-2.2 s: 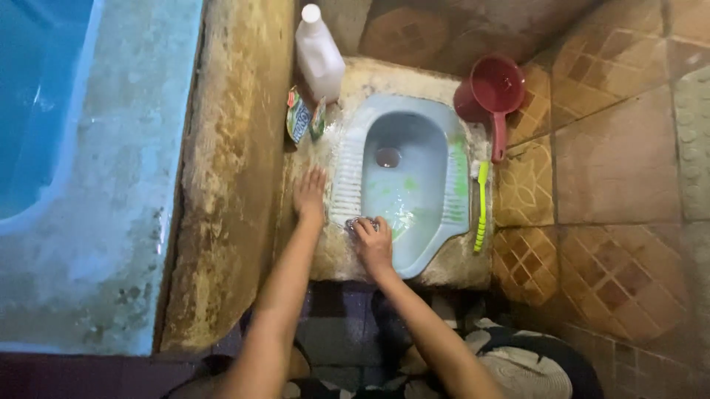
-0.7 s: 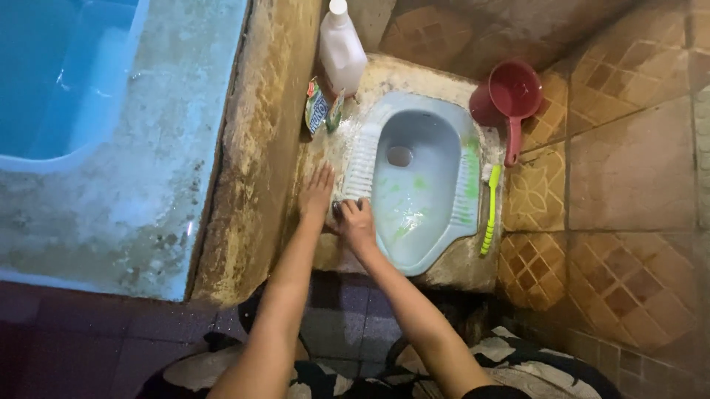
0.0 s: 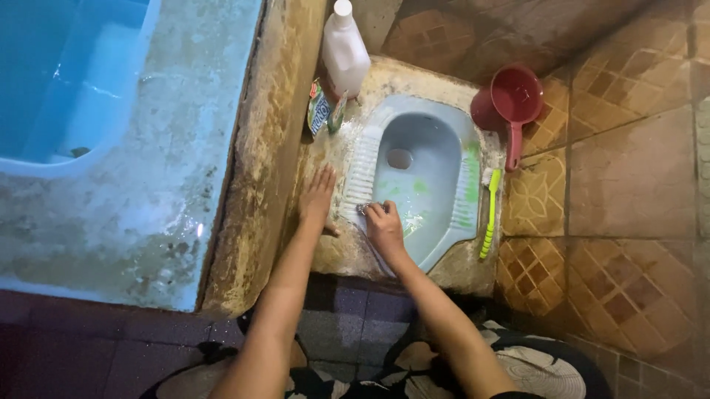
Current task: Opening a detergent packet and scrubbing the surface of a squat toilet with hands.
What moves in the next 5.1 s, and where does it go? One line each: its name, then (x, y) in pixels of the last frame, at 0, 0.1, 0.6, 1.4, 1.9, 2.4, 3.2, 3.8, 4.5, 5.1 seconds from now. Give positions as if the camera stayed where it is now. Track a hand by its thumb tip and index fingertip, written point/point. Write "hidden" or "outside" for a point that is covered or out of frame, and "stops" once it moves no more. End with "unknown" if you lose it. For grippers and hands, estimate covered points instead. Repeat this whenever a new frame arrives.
steel wool scrubber: (366, 208) (358, 206) (349, 202) (359, 203) (367, 204) (363, 207) (343, 207) (349, 210) (339, 202) (341, 211)
right hand: (369, 213)/(364, 213) (361, 210)/(357, 210) (351, 208)/(347, 205) (354, 212)/(359, 204) (371, 197)/(368, 198) (365, 219)/(365, 199) (358, 216)/(350, 198) (365, 217)/(353, 201) (350, 205)/(340, 193) (356, 214)/(345, 200)

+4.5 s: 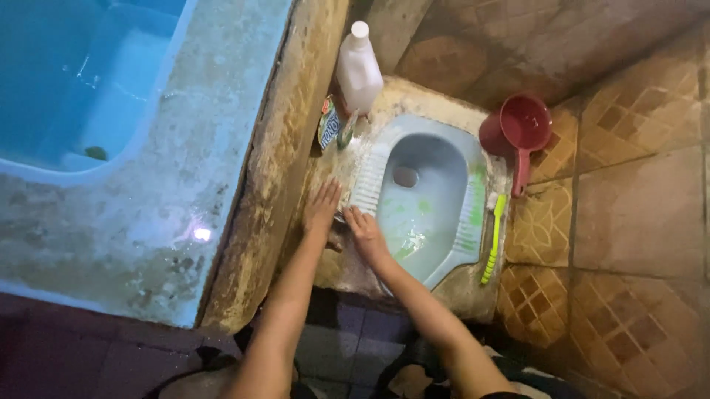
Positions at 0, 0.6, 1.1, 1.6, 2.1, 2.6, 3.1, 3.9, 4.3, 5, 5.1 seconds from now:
steel wool scrubber: (343, 217) (344, 226) (350, 231) (359, 221) (356, 217) (359, 212) (360, 204) hidden hidden hidden hidden
left hand: (330, 204)/(340, 186) (328, 206)/(339, 187) (328, 206)/(341, 183) (331, 213)/(344, 185) (336, 238)/(339, 186) (343, 205)/(341, 183) stops
right hand: (353, 221)/(344, 209) (358, 231)/(349, 216) (367, 239)/(356, 223) (352, 222)/(363, 213) (354, 217)/(362, 216) (358, 210)/(368, 215) (359, 203)/(366, 206) (360, 189)/(365, 196) (372, 165)/(376, 168) (353, 196)/(359, 196) (371, 163)/(378, 163)

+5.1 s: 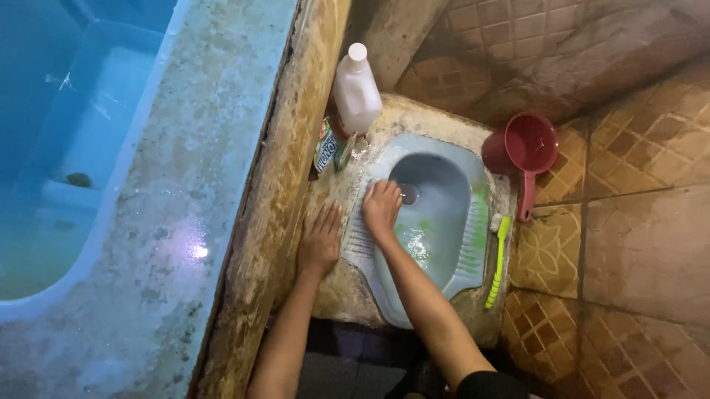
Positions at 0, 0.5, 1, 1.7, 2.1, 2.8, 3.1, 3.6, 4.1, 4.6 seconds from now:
right hand: (371, 187)/(379, 187) (373, 183)/(380, 185) (370, 193)/(375, 198) (352, 231)/(357, 232) (357, 199)/(361, 202) (395, 137)/(400, 140) (377, 160)/(381, 162) (371, 185)/(376, 188) (369, 190)/(374, 193) (371, 193)/(376, 196)

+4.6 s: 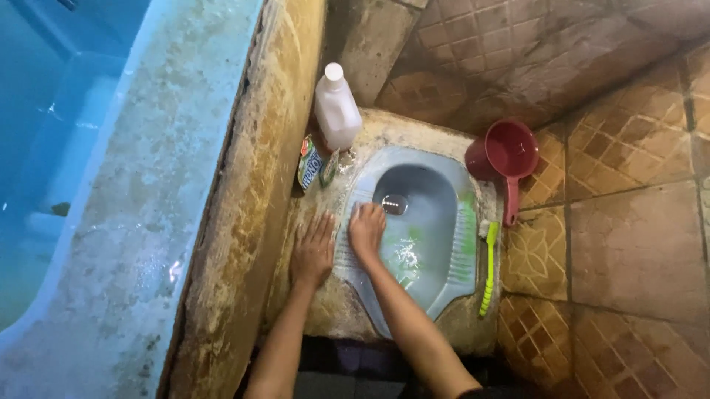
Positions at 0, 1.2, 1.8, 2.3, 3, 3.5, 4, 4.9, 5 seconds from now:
right hand: (358, 207)/(363, 210) (363, 238)/(366, 240) (372, 206)/(375, 209) (369, 212)/(373, 215) (366, 236)/(369, 239) (374, 213)/(375, 217) (375, 204)/(376, 207) (368, 204)/(372, 207) (365, 223)/(368, 227)

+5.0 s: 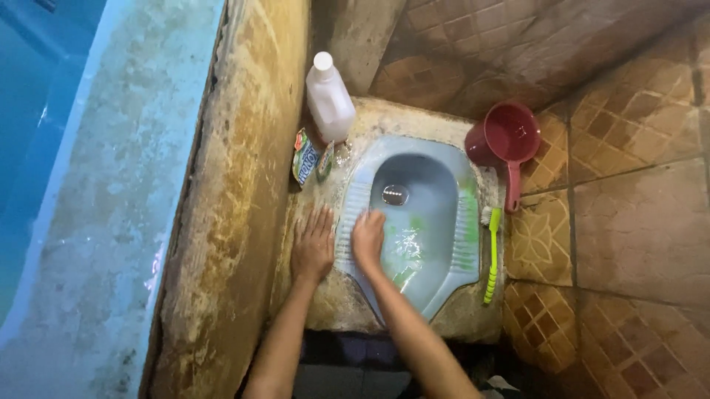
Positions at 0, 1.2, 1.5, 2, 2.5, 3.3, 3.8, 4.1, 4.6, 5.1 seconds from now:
steel wool scrubber: hidden hidden hidden hidden hidden hidden hidden (353, 249) (340, 249) (339, 248)
left hand: (333, 234)/(332, 211) (333, 233)/(333, 211) (331, 233)/(331, 211) (327, 240)/(329, 216) (323, 246)/(325, 224) stops
right hand: (364, 215)/(367, 219) (370, 197)/(376, 199) (353, 241)/(359, 245) (350, 232)/(358, 236) (350, 215)/(357, 220) (347, 227)/(356, 231) (343, 247)/(346, 243) (356, 252)/(349, 246) (342, 248)/(337, 248) (343, 252)/(337, 249)

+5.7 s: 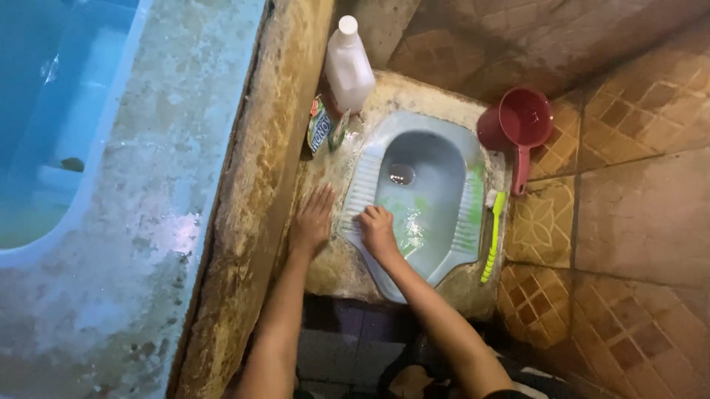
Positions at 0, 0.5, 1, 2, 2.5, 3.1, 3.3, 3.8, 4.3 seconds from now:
steel wool scrubber: (358, 222) (348, 231) (350, 228) (383, 288) (379, 279) hidden hidden hidden hidden
left hand: (331, 213)/(335, 192) (331, 215)/(336, 193) (333, 215)/(338, 194) (349, 231)/(350, 208) (350, 233)/(353, 211) (359, 235)/(356, 213) stops
right hand: (362, 222)/(359, 224) (346, 225)/(345, 229) (352, 230)/(347, 230) (381, 290)/(384, 294) (379, 281)/(382, 282) (369, 256)/(371, 263) (367, 271)/(370, 278) (373, 284)/(376, 289) (375, 282)/(380, 289)

